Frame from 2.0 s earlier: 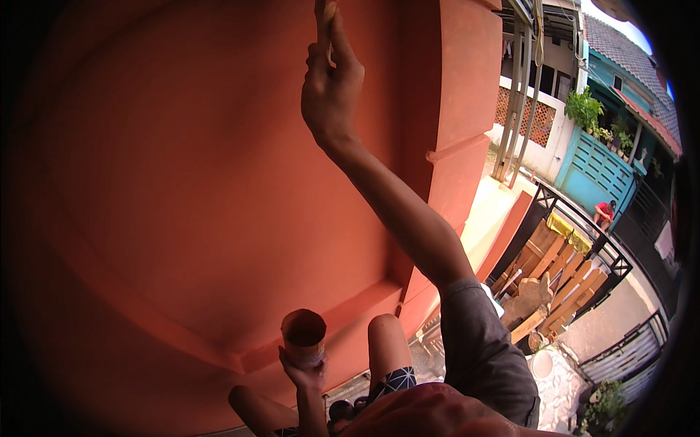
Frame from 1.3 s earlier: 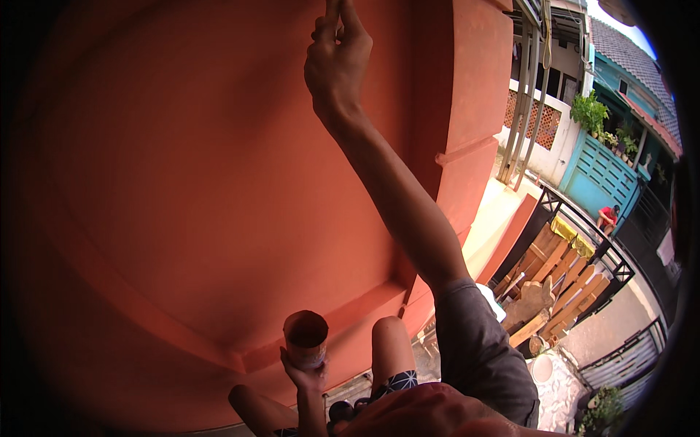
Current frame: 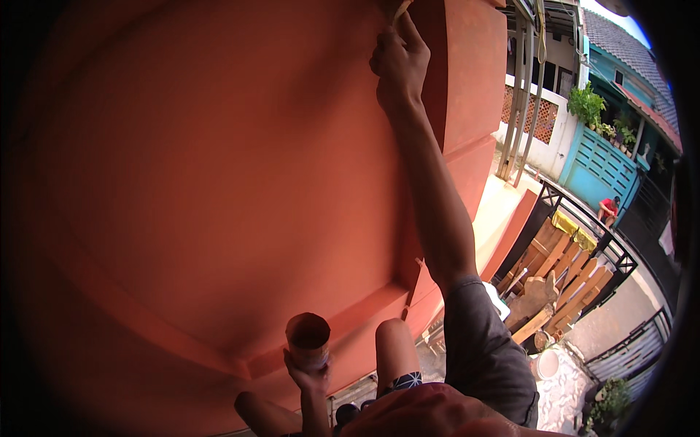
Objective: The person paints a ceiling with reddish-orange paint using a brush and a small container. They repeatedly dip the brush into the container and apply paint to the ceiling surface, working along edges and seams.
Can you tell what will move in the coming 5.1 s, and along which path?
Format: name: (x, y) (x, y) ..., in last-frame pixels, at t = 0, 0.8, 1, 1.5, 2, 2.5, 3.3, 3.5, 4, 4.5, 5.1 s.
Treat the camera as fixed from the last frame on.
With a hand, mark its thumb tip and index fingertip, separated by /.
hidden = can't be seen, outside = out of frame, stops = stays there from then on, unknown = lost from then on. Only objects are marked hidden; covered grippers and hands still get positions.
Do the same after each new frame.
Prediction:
wooden-handled paintbrush: (399, 10) (383, 2) (338, 3) (402, 11) (275, 2) (310, 6) (207, 39) (311, 16) (388, 0) (174, 27) (47, 153)
small paint cup: (307, 340) (311, 339) (311, 337) (315, 336) (305, 337) (301, 343) (298, 346) (297, 346) (298, 345) (277, 357) (262, 372)
left hand: (280, 349)/(309, 338) (284, 346)/(314, 337) (284, 344)/(316, 336) (286, 343)/(317, 334) (278, 346)/(307, 335) (274, 353)/(303, 342) (274, 354)/(301, 344) (269, 357)/(293, 342) (272, 356)/(297, 343) (251, 370)/(282, 353) (240, 387)/(265, 369)
right hand: (387, 30)/(399, 1) (372, 11)/outside (331, 12)/outside (394, 23)/(393, 5) (261, 34)/outside (318, 34)/(316, 1) (227, 81)/(222, 37) (312, 47)/(317, 18) (372, 29)/(384, 12) (161, 77)/(173, 43) (67, 177)/(56, 144)

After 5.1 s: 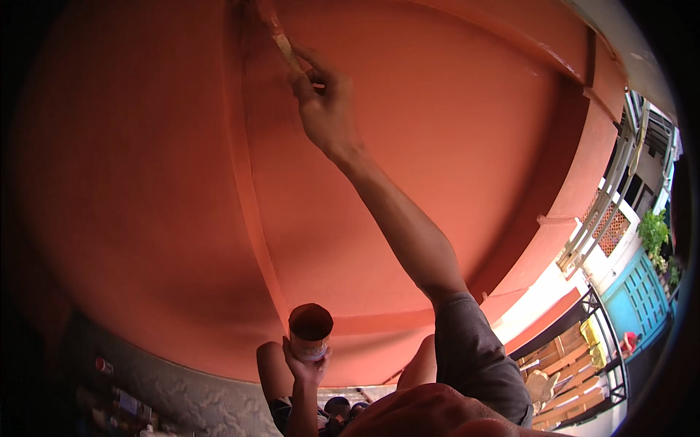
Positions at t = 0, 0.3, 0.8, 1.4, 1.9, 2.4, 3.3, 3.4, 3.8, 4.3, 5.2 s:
wooden-handled paintbrush: (279, 36) (432, 34) (389, 23) (353, 22) (396, 19) (248, 29) (272, 21) (268, 25) (359, 12) (299, 14) (502, 68)
small paint cup: (310, 331) (310, 331) (309, 328) (312, 327) (309, 327) (301, 330) (298, 329) (298, 330) (297, 328) (292, 331) (326, 322)
left hand: (280, 335)/(315, 329) (279, 336)/(312, 329) (280, 332)/(314, 325) (282, 330)/(316, 323) (278, 331)/(314, 324) (271, 334)/(305, 327) (268, 335)/(302, 329) (268, 334)/(301, 327) (266, 334)/(299, 325) (264, 337)/(296, 328) (300, 325)/(330, 325)
right hand: (293, 70)/(290, 37) (427, 69)/(434, 48) (371, 38)/(394, 12) (339, 52)/(354, 24) (367, 43)/(392, 25) (258, 62)/(260, 32) (271, 54)/(279, 21) (268, 59)/(276, 26) (350, 51)/(363, 25) (281, 54)/(292, 28) (503, 96)/(501, 79)

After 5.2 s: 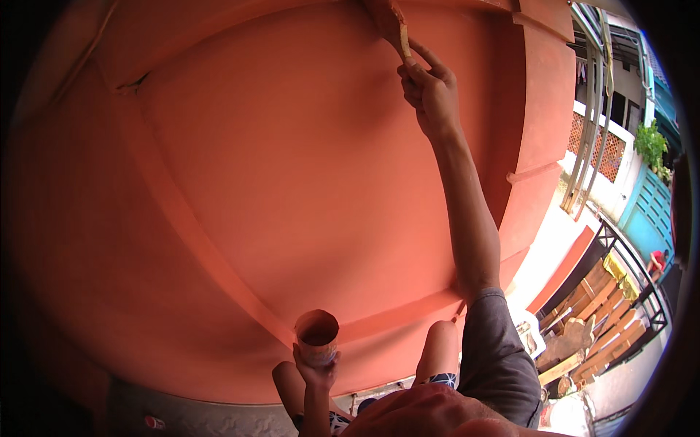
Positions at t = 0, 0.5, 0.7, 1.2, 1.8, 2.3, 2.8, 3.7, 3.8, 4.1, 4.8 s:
wooden-handled paintbrush: (396, 29) (500, 44) (496, 45) (394, 32) (472, 48) (523, 65) (446, 119) (502, 66) (497, 54) (472, 25) (484, 22)
small paint cup: (317, 336) (327, 335) (327, 337) (334, 337) (348, 333) (360, 335) (347, 338) (376, 342) stops
left hand: (293, 345)/(321, 338) (300, 340)/(333, 335) (303, 342)/(333, 337) (310, 342)/(342, 335) (325, 337)/(356, 332) (332, 337)/(365, 333) (317, 337)/(348, 334) (343, 339)/(377, 337) (343, 339)/(378, 338) (350, 337)/(383, 336) (344, 341)/(378, 337)
right hand: (406, 60)/(403, 41) (499, 64)/(498, 52) (491, 58)/(492, 49) (390, 59)/(389, 40) (476, 54)/(468, 41) (540, 82)/(539, 51) (490, 144)/(475, 121) (505, 68)/(486, 56) (503, 56)/(479, 42) (481, 31)/(451, 25) (498, 36)/(480, 27)

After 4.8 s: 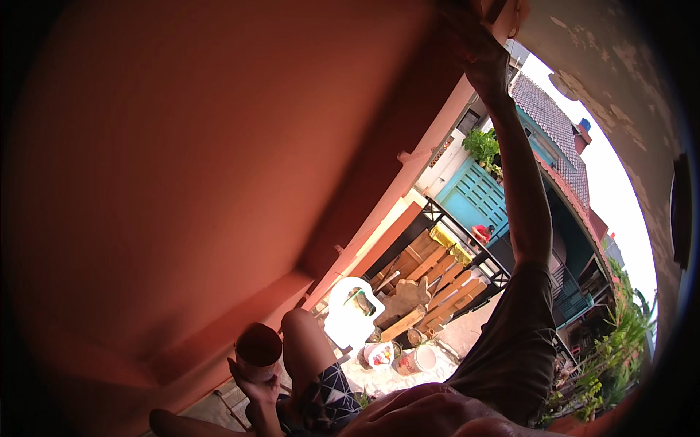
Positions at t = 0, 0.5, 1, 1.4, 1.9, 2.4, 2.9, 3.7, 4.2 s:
wooden-handled paintbrush: (457, 24) (449, 31) (464, 29) (461, 31) (461, 23) (450, 28) (459, 29) (484, 38) (496, 44)
small paint cup: (258, 351) (270, 353) (272, 354) (269, 355) (272, 348) (266, 352) (269, 352) (269, 354) (262, 359)
left hand: (222, 358)/(257, 343) (234, 357)/(269, 344) (236, 360)/(270, 346) (233, 362)/(264, 347) (238, 352)/(267, 340) (233, 357)/(263, 346) (240, 359)/(271, 349) (237, 359)/(272, 346) (230, 365)/(260, 354)
right hand: (458, 41)/(451, 26) (456, 39)/(455, 33) (461, 41)/(453, 15) (457, 40)/(453, 25) (461, 39)/(460, 16) (444, 43)/(442, 13) (466, 47)/(453, 31) outside (484, 32)/(491, 36)

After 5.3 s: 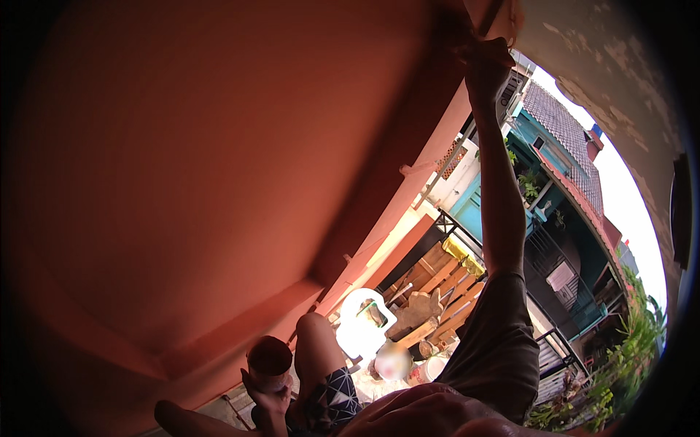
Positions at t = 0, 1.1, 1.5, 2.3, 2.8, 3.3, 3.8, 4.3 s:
wooden-handled paintbrush: (465, 44) (389, 134) (470, 43) (418, 90) (386, 121) (484, 55) (418, 114) hidden
right hand: (467, 39)/(480, 47) (390, 130)/(395, 127) (456, 36)/(462, 34) (471, 27)/(485, 27) (397, 132)/(390, 112) (483, 32)/(488, 45) (414, 129)/(400, 119) (439, 31)/(442, 26)

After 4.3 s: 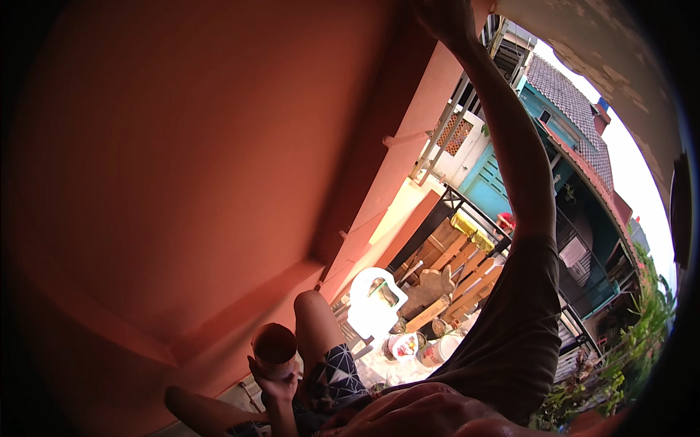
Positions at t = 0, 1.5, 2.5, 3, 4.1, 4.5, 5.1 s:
wooden-handled paintbrush: hidden (386, 92) (375, 92) (369, 92) (335, 187) (327, 212) (351, 95)
small paint cup: (273, 350) (267, 355) (270, 354) (268, 356) (258, 365) (253, 371) (253, 358)
left hand: (247, 356)/(278, 343) (242, 362)/(270, 349) (245, 360)/(271, 348) (244, 361)/(269, 347) (238, 375)/(265, 356) stops
right hand: outside (374, 98)/(380, 94) outside (374, 101)/(366, 89) (391, 92)/(389, 85) (318, 227)/(303, 218) (356, 106)/(353, 92)

